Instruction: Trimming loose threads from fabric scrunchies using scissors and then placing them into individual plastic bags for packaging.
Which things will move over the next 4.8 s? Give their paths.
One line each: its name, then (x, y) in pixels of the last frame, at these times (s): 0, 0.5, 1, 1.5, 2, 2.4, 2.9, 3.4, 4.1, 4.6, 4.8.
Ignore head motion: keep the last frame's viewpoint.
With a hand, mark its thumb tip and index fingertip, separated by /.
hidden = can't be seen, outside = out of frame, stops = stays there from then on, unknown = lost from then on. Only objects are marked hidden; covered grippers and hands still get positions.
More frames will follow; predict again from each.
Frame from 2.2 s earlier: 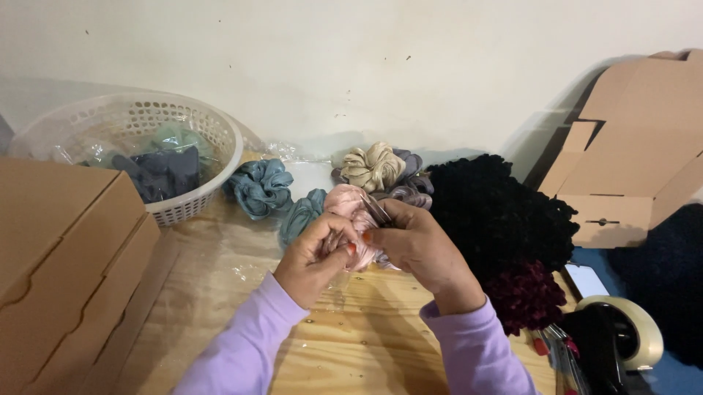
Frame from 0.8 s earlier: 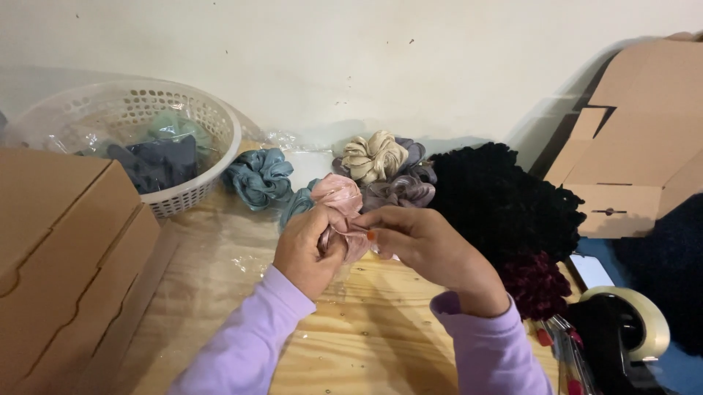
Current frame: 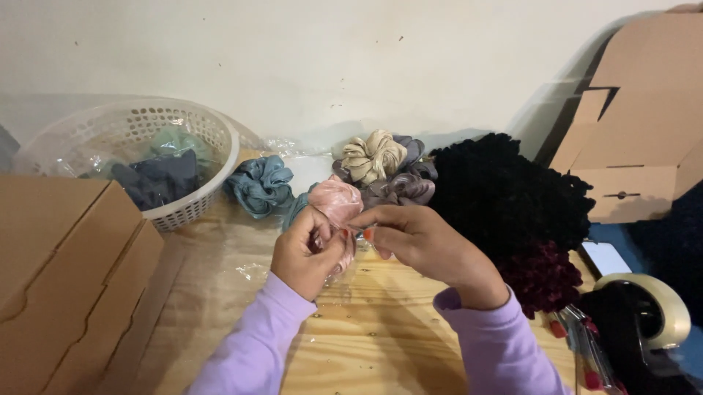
pink satin scrunchie: (336, 215) (333, 218) (347, 233) (342, 230) (342, 229) (346, 227) (339, 225) (337, 234) (332, 226) (331, 227) (337, 231)
small metal thread scissors: (359, 234) (367, 232) (375, 238) (367, 240) (366, 238) (376, 237) (372, 222) (369, 230) (359, 233) (363, 234) (378, 225)
left hand: (354, 235)/(336, 241) (333, 229)/(312, 201) (341, 241)/(328, 206) (337, 237)/(325, 213) (337, 240)/(331, 212) (349, 242)/(351, 242) (349, 237)/(330, 238) (326, 218)/(326, 236) (336, 233)/(315, 233) (331, 236)/(305, 213) (334, 238)/(326, 200)
right hand: (372, 232)/(349, 222) (380, 234)/(355, 219) (386, 234)/(360, 231) (381, 240)/(353, 230) (380, 241)/(354, 228) (393, 237)/(365, 226) (387, 227)/(363, 211) (378, 227)/(360, 220) (370, 237)/(350, 225) (375, 234)/(354, 224) (391, 227)/(372, 216)

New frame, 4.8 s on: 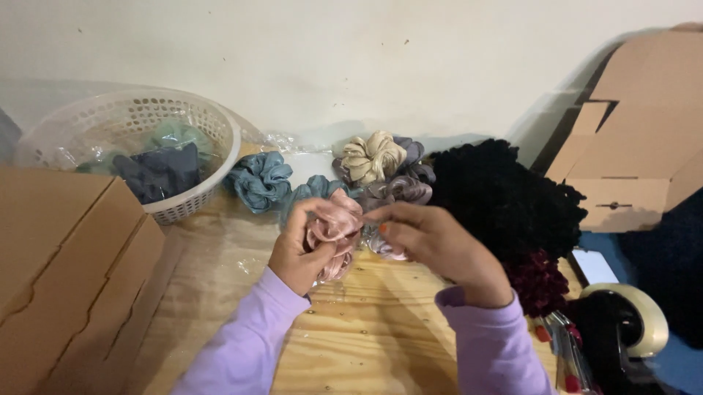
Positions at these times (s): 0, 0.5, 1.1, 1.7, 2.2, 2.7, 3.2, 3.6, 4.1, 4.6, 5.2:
pink satin scrunchie: (334, 230) (341, 229) (343, 231) (343, 232) (348, 234) (350, 230) (345, 224) (349, 224) (337, 244) (328, 216) (327, 213)
small metal thread scissors: (373, 227) (367, 239) (370, 237) (374, 232) (376, 234) (372, 239) (379, 232) (376, 218) (366, 238) (346, 236) (349, 230)
left hand: (330, 237)/(324, 199) (336, 251)/(331, 237) (346, 254)/(339, 237) (341, 246)/(335, 223) (350, 252)/(347, 215) (345, 257)/(344, 251) (343, 251)/(339, 248) (354, 251)/(344, 236) (336, 227)/(324, 228) (339, 237)/(325, 227) (335, 233)/(322, 224)
right hand: (386, 230)/(368, 218) (377, 241)/(355, 229) (379, 237)/(358, 226) (387, 238)/(365, 224) (384, 235)/(361, 223) (384, 239)/(360, 228) (394, 239)/(367, 223) (375, 231)/(373, 220) (352, 246)/(345, 233) (352, 236)/(341, 226) (360, 238)/(345, 225)

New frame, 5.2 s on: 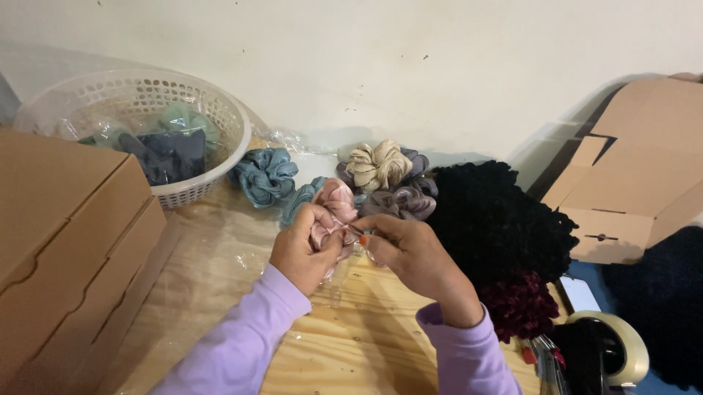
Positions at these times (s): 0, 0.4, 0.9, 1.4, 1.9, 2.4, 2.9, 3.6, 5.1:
pink satin scrunchie: (334, 216) (337, 219) (342, 222) (342, 222) (343, 224) (341, 214) (346, 215) (348, 220) (346, 228)
small metal thread scissors: (356, 235) (374, 233) (366, 240) (369, 241) (369, 236) (368, 237) (367, 235) (376, 240) (365, 248)
left hand: (339, 237)/(327, 227) (335, 238)/(343, 214) (339, 245)/(344, 236) (338, 245)/(342, 237) (347, 243)/(334, 200) (347, 245)/(339, 226) (348, 248)/(346, 240) (348, 242)/(337, 194) (343, 234)/(327, 210)
right hand: (367, 244)/(352, 230) (380, 244)/(368, 226) (373, 245)/(361, 234) (379, 243)/(362, 233) (373, 245)/(363, 219) (377, 242)/(359, 233) (378, 240)/(359, 226) (385, 243)/(361, 221) (383, 254)/(357, 231)

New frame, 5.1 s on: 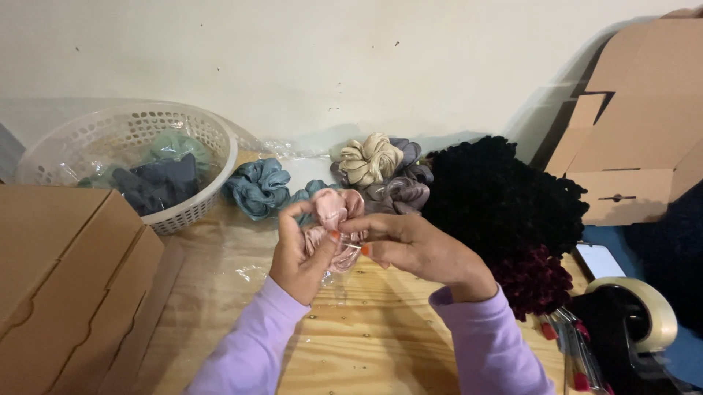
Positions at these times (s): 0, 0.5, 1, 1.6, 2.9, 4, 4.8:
small metal thread scissors: (355, 246) (363, 231) (363, 231) (361, 238) (360, 245) (360, 242) (358, 239)
left hand: (334, 234)/(316, 213) (333, 244)/(323, 232) (344, 241)/(329, 238) (352, 250)/(333, 244) (343, 231)/(334, 223) (331, 236)/(323, 192) (333, 231)/(328, 215)
right hand: (372, 249)/(345, 229) (373, 233)/(350, 220) (374, 232)/(352, 222) (374, 241)/(348, 221) (365, 246)/(346, 233) (370, 243)/(349, 232) (363, 238)/(345, 230)

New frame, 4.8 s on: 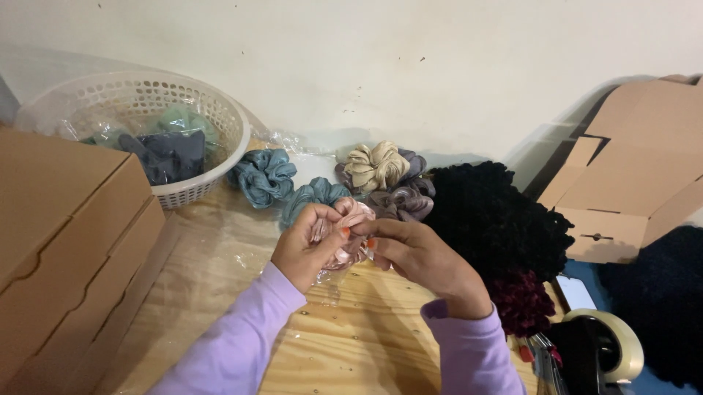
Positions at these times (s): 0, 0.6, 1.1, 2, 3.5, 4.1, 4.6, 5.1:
pink satin scrunchie: (345, 232) (349, 219) (350, 218) (360, 230) (343, 239) (333, 209) (338, 215) (343, 217)
small metal thread scissors: (366, 241) (378, 236) (365, 239) (375, 220) (374, 232) (360, 231) (365, 229) (373, 233)
left hand: (340, 231)/(336, 214) (334, 239)/(343, 230) (347, 243)/(344, 235) (347, 236)/(343, 233) (337, 230)/(347, 207) (343, 239)/(352, 205) (336, 239)/(340, 198) (334, 247)/(341, 238)
right hand: (372, 241)/(353, 231) (391, 240)/(371, 227) (373, 236)/(356, 227) (369, 233)/(370, 227) (353, 250)/(350, 235) (361, 240)/(349, 219) (367, 236)/(356, 219) (379, 237)/(361, 216)

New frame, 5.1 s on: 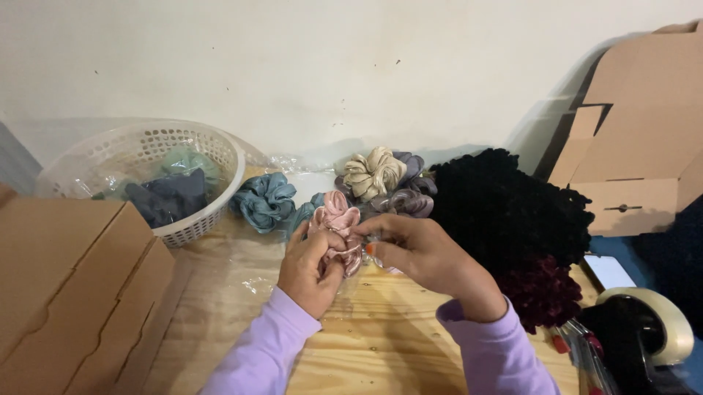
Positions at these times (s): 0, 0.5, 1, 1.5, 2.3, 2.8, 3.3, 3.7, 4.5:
pink satin scrunchie: (337, 230) (339, 230) (344, 234) (344, 233) (349, 237) (349, 237) (352, 244) stops
left hand: (337, 261)/(341, 251) (335, 259)/(345, 253) (338, 264)/(343, 259) (339, 260)/(343, 252) (340, 264)/(348, 257) (339, 261)/(342, 258) (341, 262)/(342, 242) (334, 267)/(346, 229) (336, 260)/(342, 228)
right hand: (371, 245)/(352, 227) (380, 248)/(360, 235) (383, 245)/(360, 232) (381, 250)/(356, 229) (375, 251)/(350, 242) (385, 246)/(362, 235) (373, 247)/(349, 247) (374, 250)/(353, 243) (388, 240)/(370, 231)

